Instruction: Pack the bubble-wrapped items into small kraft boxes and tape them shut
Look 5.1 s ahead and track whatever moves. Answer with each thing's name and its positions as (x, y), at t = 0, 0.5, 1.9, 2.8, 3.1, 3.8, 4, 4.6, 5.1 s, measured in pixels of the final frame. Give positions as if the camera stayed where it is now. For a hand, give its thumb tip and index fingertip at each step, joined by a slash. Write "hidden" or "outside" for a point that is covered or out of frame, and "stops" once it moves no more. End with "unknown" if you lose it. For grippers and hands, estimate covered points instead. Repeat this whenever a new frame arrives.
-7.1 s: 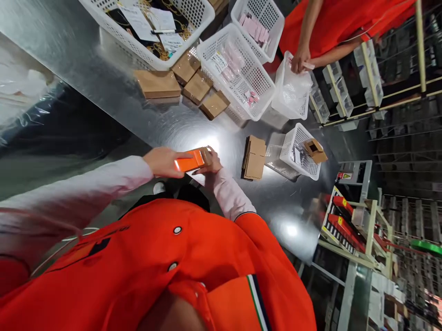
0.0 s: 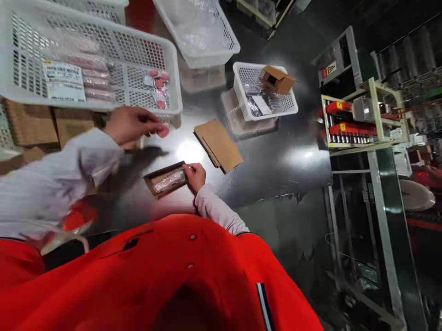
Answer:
orange tape dispenser: (73, 223) (73, 223) (73, 223) (31, 241) (126, 245) (147, 228) (148, 226) (148, 234) (147, 234)
small kraft box: (166, 179) (166, 175) (164, 185) (160, 190) (159, 193) (156, 195) (158, 193) (159, 195) (155, 206)
right hand: (183, 167)/(182, 169) (183, 167)/(182, 168) (162, 183)/(167, 174) (165, 173)/(166, 174) (160, 178)/(160, 178) (151, 194)/(152, 177) (151, 194)/(154, 176) (155, 197)/(154, 176) (151, 208)/(150, 184)

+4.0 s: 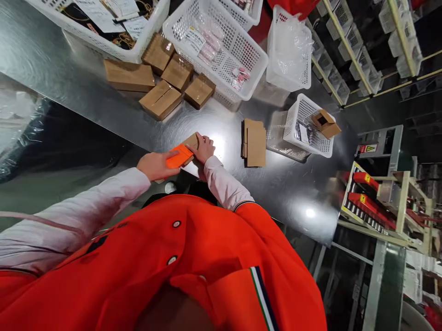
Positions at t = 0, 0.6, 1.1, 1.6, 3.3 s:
small kraft box: (189, 147) (189, 149) (181, 154) (197, 151) (195, 157)
right hand: (186, 144)/(195, 133) (186, 148)/(196, 133) (179, 153)/(189, 136) (203, 150)/(205, 142) (199, 167)/(190, 148)

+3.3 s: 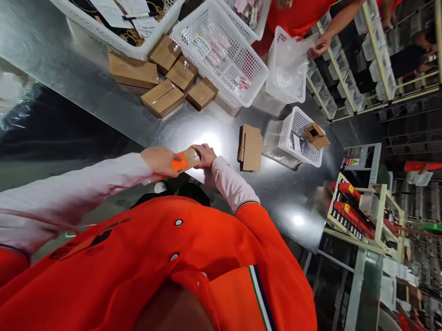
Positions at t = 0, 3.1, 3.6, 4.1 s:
orange tape dispenser: (174, 164) hidden hidden (186, 122)
small kraft box: (191, 157) hidden hidden (161, 62)
small kraft box: hidden (216, 149) (215, 154) (225, 148)
left hand: (168, 178)/(172, 163) (210, 150)/(211, 155) (220, 155)/(219, 155) (204, 143)/(210, 155)
right hand: (195, 167)/(188, 148) (214, 150)/(209, 158) (205, 155)/(211, 161) (236, 145)/(234, 147)

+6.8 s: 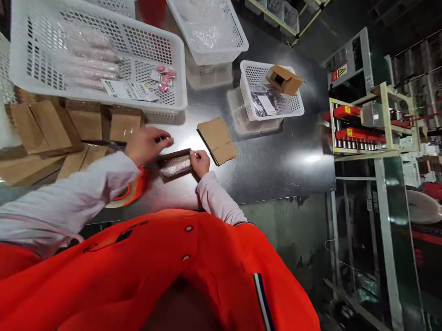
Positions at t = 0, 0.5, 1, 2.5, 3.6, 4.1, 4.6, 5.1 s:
orange tape dispenser: (126, 188) (126, 188) (126, 188) hidden (157, 230) (139, 269) (148, 251) (151, 237)
small kraft box: (175, 165) (172, 167) (172, 171) (173, 186) (171, 189) (165, 199) (165, 202) (174, 191)
small pink packet: (163, 140) (179, 170) (178, 172) hidden hidden hidden hidden hidden
left hand: (170, 136)/(166, 135) (178, 173)/(178, 173) (185, 181)/(183, 181) unknown
right hand: (190, 151)/(190, 155) (177, 168)/(175, 170) (184, 177)/(181, 170) (179, 169)/(179, 170) (167, 192)/(169, 172) (162, 201)/(165, 179) (160, 206)/(163, 182) (178, 185)/(179, 181)

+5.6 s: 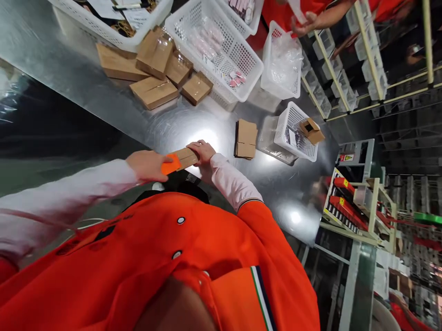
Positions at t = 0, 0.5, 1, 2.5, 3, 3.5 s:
orange tape dispenser: (163, 165) (145, 174) (190, 156) hidden hidden (158, 118)
small kraft box: (185, 158) (180, 158) (200, 155) (190, 94) (182, 72) (182, 72)
small kraft box: hidden hidden hidden (247, 139) (248, 135) (201, 136)
left hand: (165, 177)/(170, 161) (142, 184)/(151, 168) (193, 168)/(193, 157) unknown
right hand: (196, 165)/(184, 148) (188, 168)/(180, 148) (192, 165)/(189, 147) (188, 115)/(197, 113) (236, 141)/(247, 140) (199, 135)/(199, 139)

